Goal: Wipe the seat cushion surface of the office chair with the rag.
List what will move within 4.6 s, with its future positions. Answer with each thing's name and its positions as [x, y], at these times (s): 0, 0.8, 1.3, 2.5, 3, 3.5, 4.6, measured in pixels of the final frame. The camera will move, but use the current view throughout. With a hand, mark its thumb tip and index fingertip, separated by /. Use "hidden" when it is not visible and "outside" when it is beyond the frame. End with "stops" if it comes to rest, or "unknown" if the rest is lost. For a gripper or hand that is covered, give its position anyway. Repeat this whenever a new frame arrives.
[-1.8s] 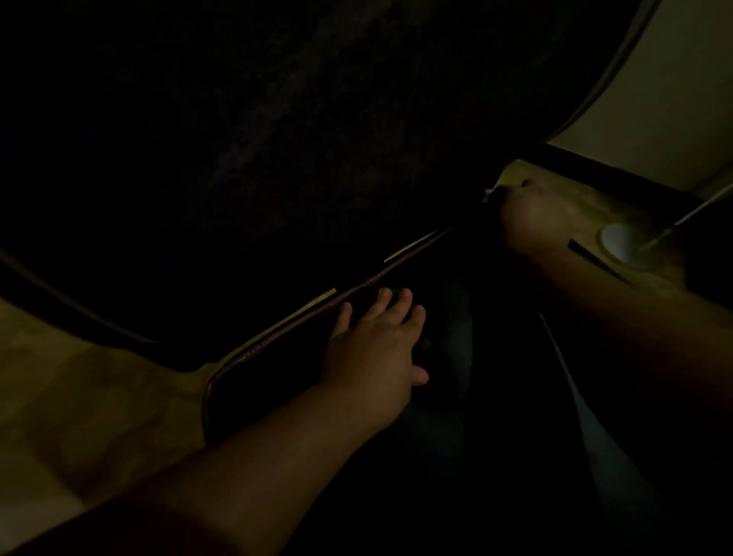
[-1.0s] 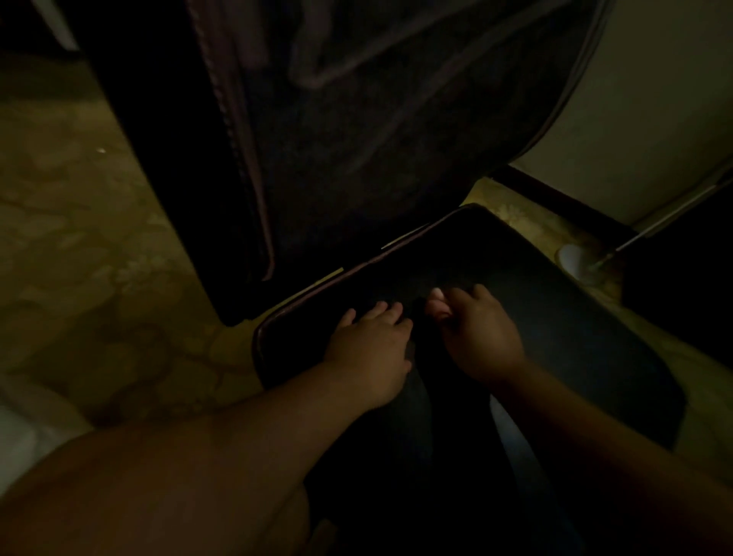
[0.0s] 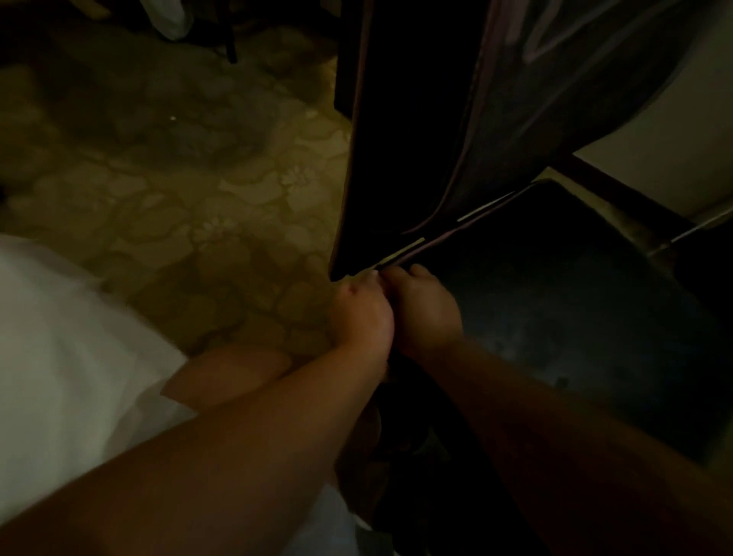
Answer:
pink rag: [381, 281] [558, 186] [548, 196] [619, 374] [615, 377] [699, 436] [704, 489]
black office chair: [481, 241] [481, 241] [481, 241] [561, 253] [560, 256] [596, 288] [608, 317]
left hand: [374, 274]/[379, 282] [531, 261]/[521, 231] [531, 261]/[520, 234] [585, 391]/[596, 331] [578, 392]/[598, 337] [618, 387]/[632, 360] [711, 458]/[703, 448]
right hand: [374, 296]/[379, 284] [575, 197]/[572, 190] [559, 201]/[555, 194] [618, 383]/[620, 370] [618, 391]/[622, 368] [703, 432]/[695, 432] outside/[726, 459]

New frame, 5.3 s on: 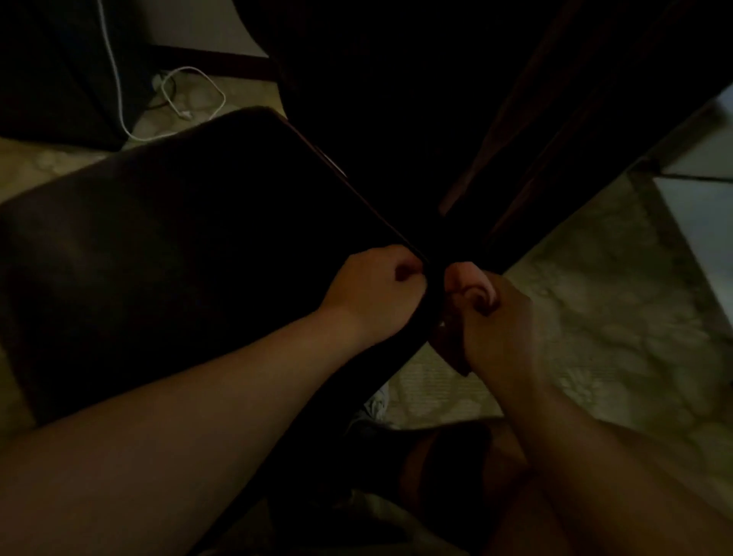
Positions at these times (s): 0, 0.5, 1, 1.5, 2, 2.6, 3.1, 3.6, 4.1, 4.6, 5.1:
pink rag: [464, 304] [442, 304] [449, 304] [436, 280] [442, 301] [462, 310] [449, 306] [412, 274] [392, 245] [394, 251] [355, 218]
left hand: [418, 267]/[425, 266] [388, 307]/[389, 268] [390, 303]/[389, 265] [391, 303]/[389, 267] [389, 302]/[388, 269] [391, 302]/[388, 268] [392, 301]/[390, 267] [393, 304]/[394, 271] [374, 291]/[388, 274] [313, 227]/[317, 187] [314, 225]/[317, 188]
right hand: [462, 292]/[461, 275] [433, 298]/[446, 272] [456, 337]/[453, 275] [447, 301]/[425, 284] [450, 324]/[445, 282] [460, 305]/[447, 311] [450, 327]/[451, 291] [412, 293]/[418, 264] [401, 258]/[378, 254] [402, 268]/[374, 261] [364, 233]/[345, 223]

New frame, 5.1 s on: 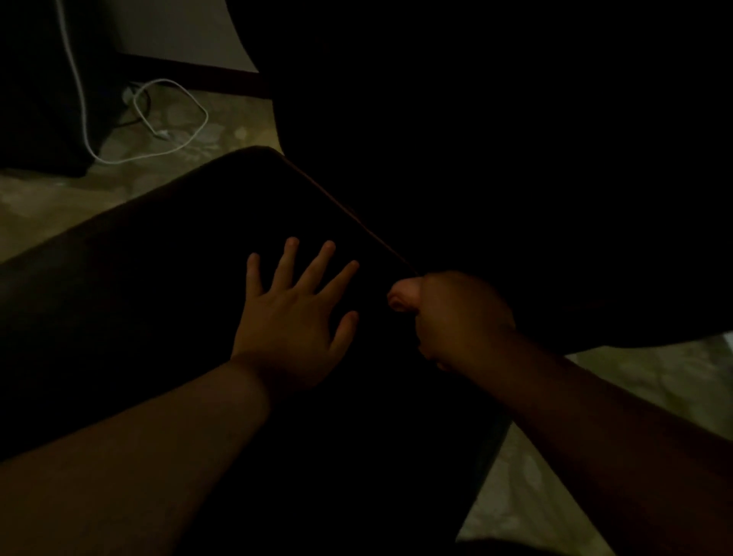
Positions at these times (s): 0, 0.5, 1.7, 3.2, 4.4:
pink rag: [405, 296] [402, 287] [373, 266] [314, 219] [301, 221]
left hand: [356, 308]/[353, 256] [355, 307]/[351, 253] [272, 251]/[263, 198] [269, 251]/[245, 194] [228, 220]/[214, 167]
right hand: [419, 316]/[391, 301] [388, 290]/[397, 300] [357, 282]/[379, 303] [315, 245]/[301, 228] [294, 247]/[308, 234]

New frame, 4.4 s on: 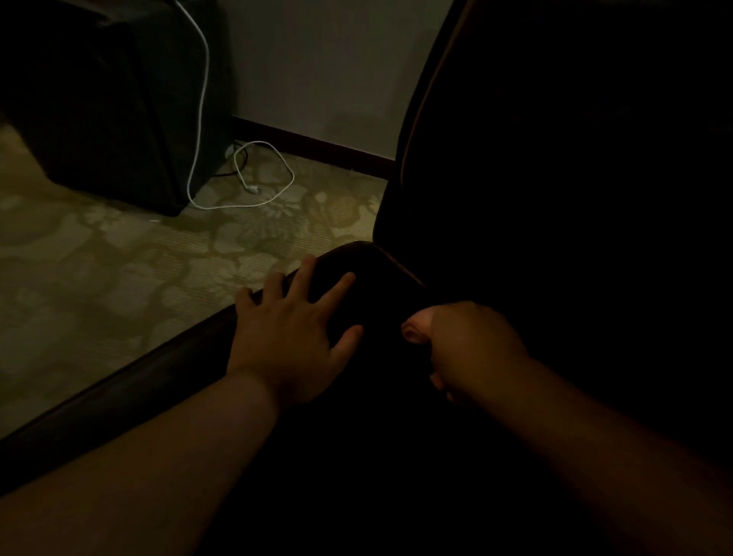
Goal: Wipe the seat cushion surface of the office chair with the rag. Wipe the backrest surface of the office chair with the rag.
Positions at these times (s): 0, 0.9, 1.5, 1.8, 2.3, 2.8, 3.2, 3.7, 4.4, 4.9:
pink rag: [420, 327] [370, 271] [371, 277] [331, 248] [325, 246] [313, 291] [310, 416] outside outside outside
black office chair: [487, 350] [487, 350] [487, 350] [487, 350] [487, 350] [487, 350] [408, 307] [326, 364] hidden hidden
left hand: [362, 324]/[352, 265] [358, 324]/[345, 268] [356, 323]/[345, 273] [347, 320]/[339, 274] [340, 312]/[342, 276] [309, 335]/[311, 302] [227, 467]/[221, 366] outside unknown
right hand: [413, 357]/[421, 339] [364, 285]/[358, 274] [371, 302]/[368, 298] [327, 251]/[339, 254] [322, 255]/[339, 268] [306, 314]/[319, 284] [336, 462]/[317, 374] outside/[293, 549] outside outside

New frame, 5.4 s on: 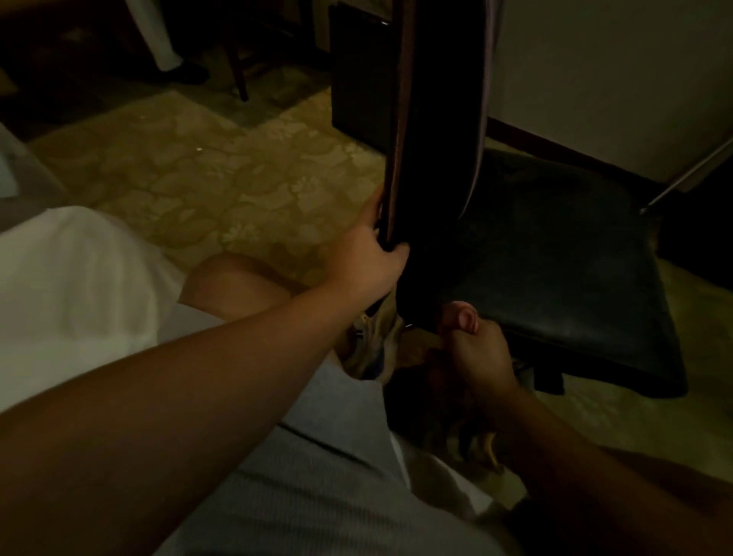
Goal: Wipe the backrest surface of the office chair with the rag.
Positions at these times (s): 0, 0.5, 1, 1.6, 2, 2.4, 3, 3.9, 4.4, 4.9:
pink rag: [458, 323] [463, 333] [463, 336] [455, 335] [453, 327] [464, 335] [430, 371] [414, 356] [419, 361] [421, 354]
black office chair: [481, 229] [514, 232] [514, 232] [514, 232] [514, 232] [514, 232] [514, 232] [522, 228] stops
left hand: [406, 244]/[385, 191] [444, 353]/[452, 333] [470, 367]/[467, 336] [448, 371]/[449, 338] [447, 347]/[445, 324] [464, 372]/[466, 345] [392, 249]/[394, 234] [422, 208]/[441, 214] [421, 214]/[427, 206] [415, 209]/[426, 207]
right hand: [451, 334]/[443, 333] [465, 335]/[460, 311] [456, 333]/[455, 330] [449, 339]/[454, 327] [453, 336]/[455, 321] [472, 325]/[469, 311] [426, 355]/[422, 361] [416, 344]/[411, 345] [425, 343]/[417, 344] [420, 341]/[417, 338]

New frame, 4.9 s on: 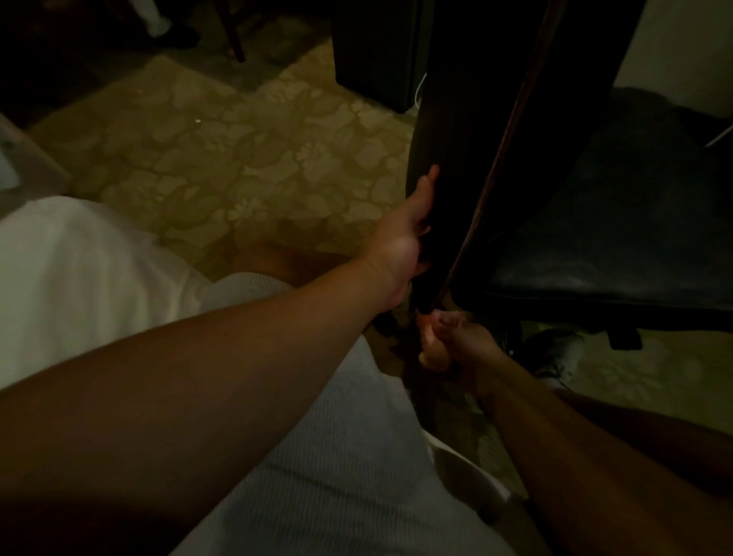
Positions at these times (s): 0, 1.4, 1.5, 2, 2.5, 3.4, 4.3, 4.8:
pink rag: [436, 338] [430, 340] [434, 341] [439, 329] [452, 332] [467, 308] [503, 299] [578, 292]
black office chair: [561, 189] [562, 182] [566, 185] [565, 177] [569, 177] [571, 169] [607, 141] [644, 130]
left hand: [421, 176]/[436, 171] [425, 180]/[434, 169] [426, 183]/[438, 171] [420, 180]/[436, 171] [427, 180]/[441, 177] [428, 140]/[470, 158] [460, 98]/[506, 130] [495, 130]/[546, 160]
right hand: [434, 323]/[431, 321] [434, 327]/[424, 321] [430, 325]/[426, 324] [443, 310]/[437, 314] [448, 311]/[441, 319] [465, 276]/[452, 283] [497, 256]/[484, 273] [587, 241]/[566, 255]

